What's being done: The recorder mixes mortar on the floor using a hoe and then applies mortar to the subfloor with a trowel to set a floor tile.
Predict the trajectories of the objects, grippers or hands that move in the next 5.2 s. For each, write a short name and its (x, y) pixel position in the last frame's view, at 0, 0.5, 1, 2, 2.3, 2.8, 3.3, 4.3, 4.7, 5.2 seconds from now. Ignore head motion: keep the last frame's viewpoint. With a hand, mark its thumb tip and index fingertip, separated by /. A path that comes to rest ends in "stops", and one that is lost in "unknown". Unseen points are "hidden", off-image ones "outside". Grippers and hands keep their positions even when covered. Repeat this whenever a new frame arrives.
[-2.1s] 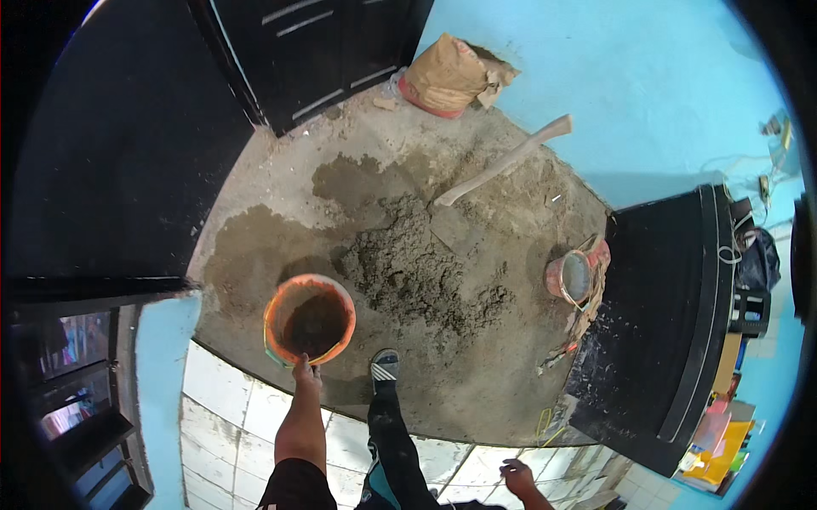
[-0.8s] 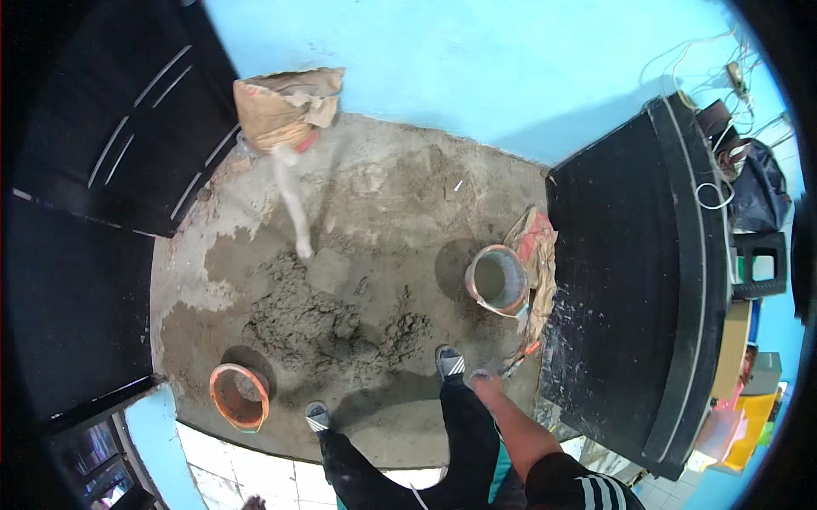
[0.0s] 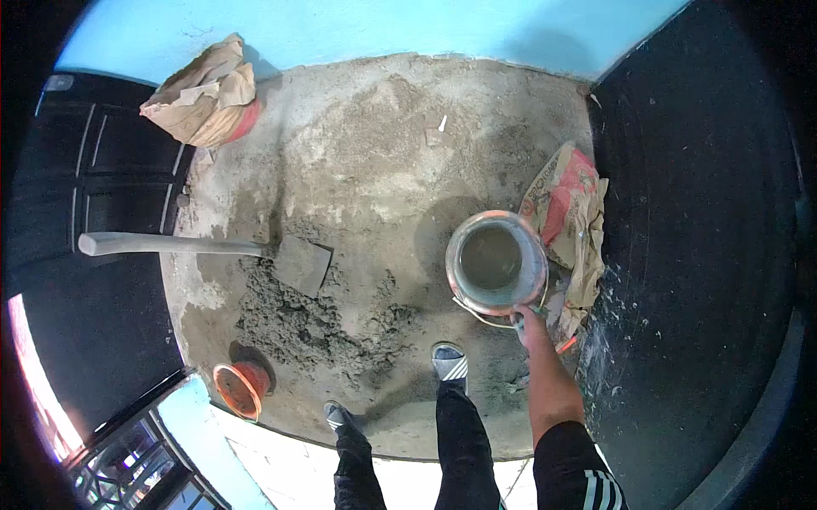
cement-stained pink water bucket: (495, 261) (465, 271) (349, 346) (233, 348) (235, 345) (286, 390) (271, 414) (453, 320) (546, 298) (539, 313)
left hand: outside outside outside outside outside outside outside outside (166, 395)/(150, 375) (101, 227)/(105, 231)
right hand: (516, 304)/(517, 302) (497, 302)/(503, 302) (402, 371)/(409, 364) (225, 353)/(228, 345) (241, 361)/(247, 352) (312, 394)/(318, 394) (287, 410)/(295, 413) (496, 339)/(498, 340) (545, 338)/(548, 333) (506, 392)/(505, 389)

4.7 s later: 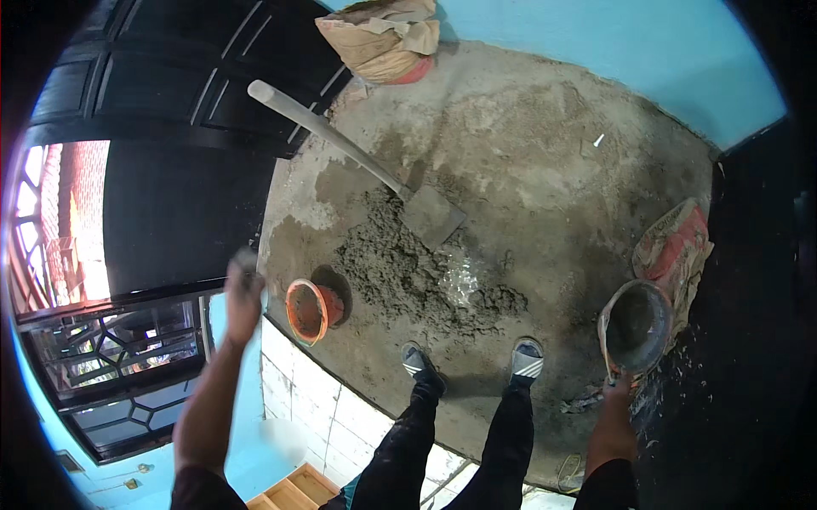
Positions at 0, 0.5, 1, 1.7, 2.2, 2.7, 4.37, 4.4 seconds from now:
hoe with long wooden handle: (351, 149) (350, 153) (419, 292) (385, 208) (420, 278) (421, 277) (455, 314) (457, 314)
left hand: (265, 275)/(257, 250) (281, 86)/(278, 95) (350, 438)/(332, 398) (349, 395)/(346, 368) (383, 460)/(379, 440) (381, 428)/(381, 413) (419, 472)/(422, 460) (421, 470)/(424, 458)
right hand: (616, 368)/(619, 366) (567, 404)/(566, 402) (370, 306)/(387, 312) (309, 259)/(318, 257) (348, 344)/(359, 337) (366, 314)/(370, 318) (397, 364)/(402, 365) (399, 362)/(404, 364)

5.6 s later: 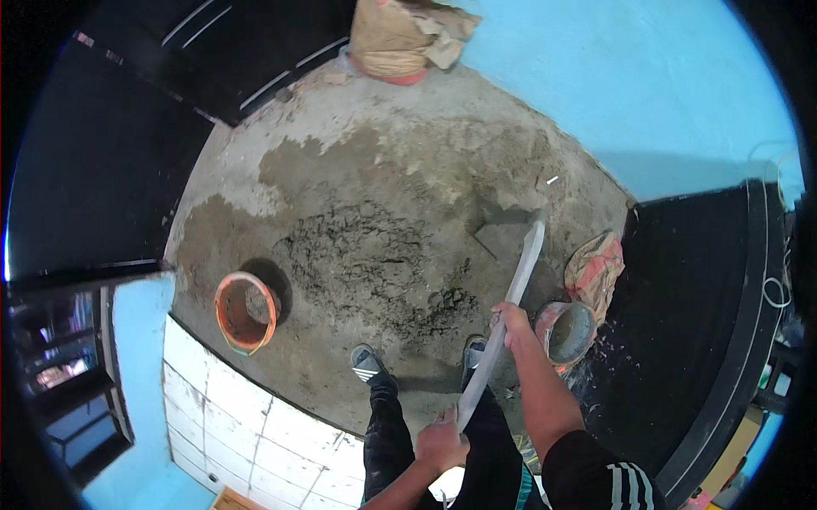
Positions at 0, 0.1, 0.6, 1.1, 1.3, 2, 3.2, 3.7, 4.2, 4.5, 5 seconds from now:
hoe with long wooden handle: (508, 309) (520, 306) (512, 290) (350, 298) (303, 305) (349, 346) (302, 325) (334, 305) (324, 292) (324, 321) (330, 327)
left hand: (460, 434)/(452, 408) (475, 414)/(469, 381) (443, 383)/(450, 345) (241, 293)/(258, 286) (175, 320)/(193, 309) (217, 413)/(228, 392) (155, 373)/(169, 358) (236, 428)/(241, 413) (270, 439)/(269, 417) (280, 459)/(275, 436) (295, 476)/(291, 455)
right hand: (496, 307)/(498, 309) (506, 300)/(507, 303) (512, 275)/(536, 274) (415, 286)/(419, 289) (346, 299)/(360, 302) (356, 335)/(384, 338) (308, 321)/(320, 321) (325, 304)/(345, 298) (323, 287)/(343, 281) (318, 316)/(338, 311) (323, 326)/(340, 319)

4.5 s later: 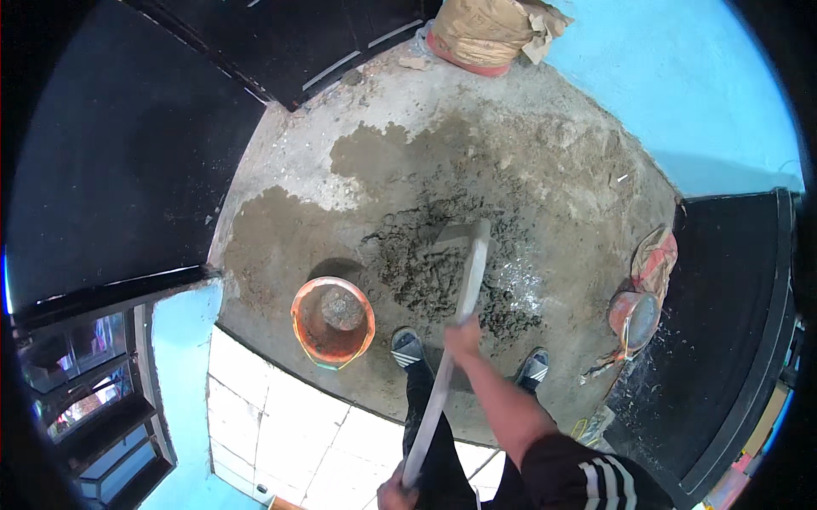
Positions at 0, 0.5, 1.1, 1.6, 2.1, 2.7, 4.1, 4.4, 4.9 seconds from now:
hoe with long wooden handle: (460, 328) (459, 333) (429, 228) (424, 202) (441, 213) (524, 297) (528, 299) (517, 316) (525, 310)
left hand: (419, 484)/(407, 460) (424, 495)/(414, 474) (452, 397)/(424, 366) (494, 354)/(449, 321) (527, 337)/(486, 319) (598, 402)/(581, 395) (622, 389)/(619, 386) stops
right hand: (448, 323)/(465, 315) (450, 333)/(466, 323) (426, 208)/(437, 193) (414, 185)/(423, 154) (413, 186)/(417, 156) (504, 292)/(507, 258) (527, 330)/(524, 308) (514, 336)/(516, 318) (524, 332)/(522, 313)

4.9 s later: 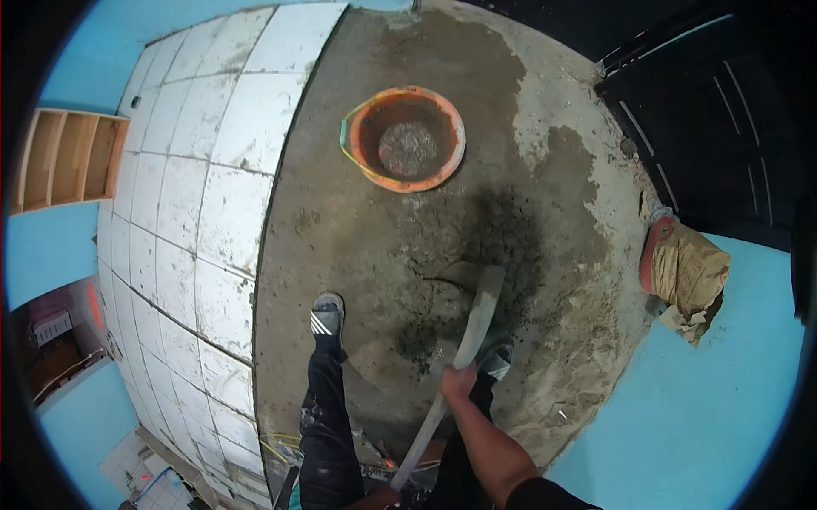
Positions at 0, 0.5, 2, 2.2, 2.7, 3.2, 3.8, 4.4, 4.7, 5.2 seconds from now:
hoe with long wooden handle: (462, 361) (558, 263) (439, 384) (421, 364) (572, 319) (526, 347) (432, 405) (424, 406) (405, 375) (425, 366)
left hand: (405, 494)/(399, 488) (486, 427)/(475, 410) (300, 451)/(300, 442) (295, 453)/(292, 444) (477, 443)/(471, 408) (469, 463)/(461, 405) (233, 440)/(240, 434) (260, 431)/(262, 422) (253, 434)/(254, 426) (277, 463)/(273, 450)
right hand: (446, 370)/(464, 360) (559, 232)/(574, 227) (424, 374)/(438, 373) (412, 357)/(419, 357) (589, 279)/(582, 281) (540, 306)/(538, 305) (408, 402)/(410, 402) (397, 398)/(403, 396) (393, 369)/(395, 368) (408, 365)/(408, 368)

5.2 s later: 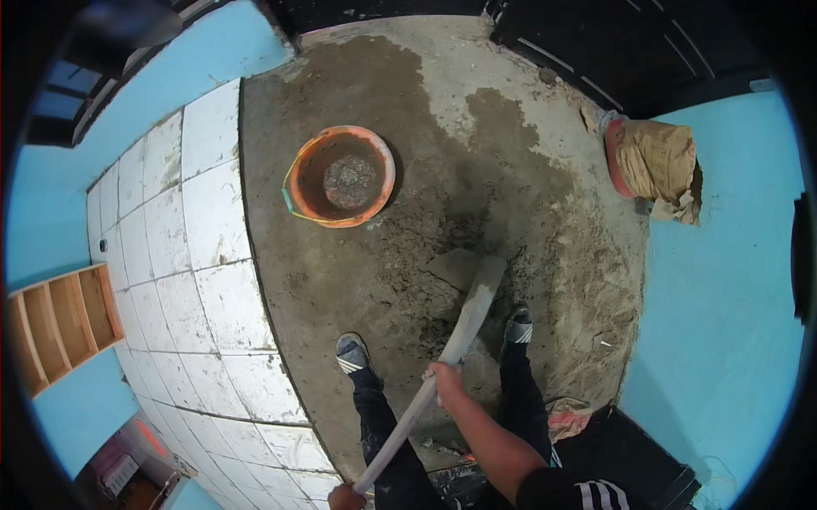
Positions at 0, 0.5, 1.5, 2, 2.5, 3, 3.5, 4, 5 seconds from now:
hoe with long wooden handle: (448, 361) (540, 208) (461, 365) (459, 357) (453, 219) (467, 328) (466, 392) (426, 363) (568, 322)
left hand: (363, 497)/(355, 488) (519, 347)/(499, 330) outside/(373, 499) (390, 491)/(377, 484) (512, 356)/(492, 347) (503, 469)/(488, 456) (362, 507)/(356, 500) (358, 491)/(351, 480) (487, 434)/(478, 416)
right hand: (430, 367)/(432, 369) (538, 171)/(535, 172) (441, 374)/(470, 356) (433, 370)/(462, 350) (433, 180)/(440, 172) (453, 287)/(463, 271) (422, 426)/(434, 416) (412, 370)/(414, 371) (577, 299)/(571, 302)

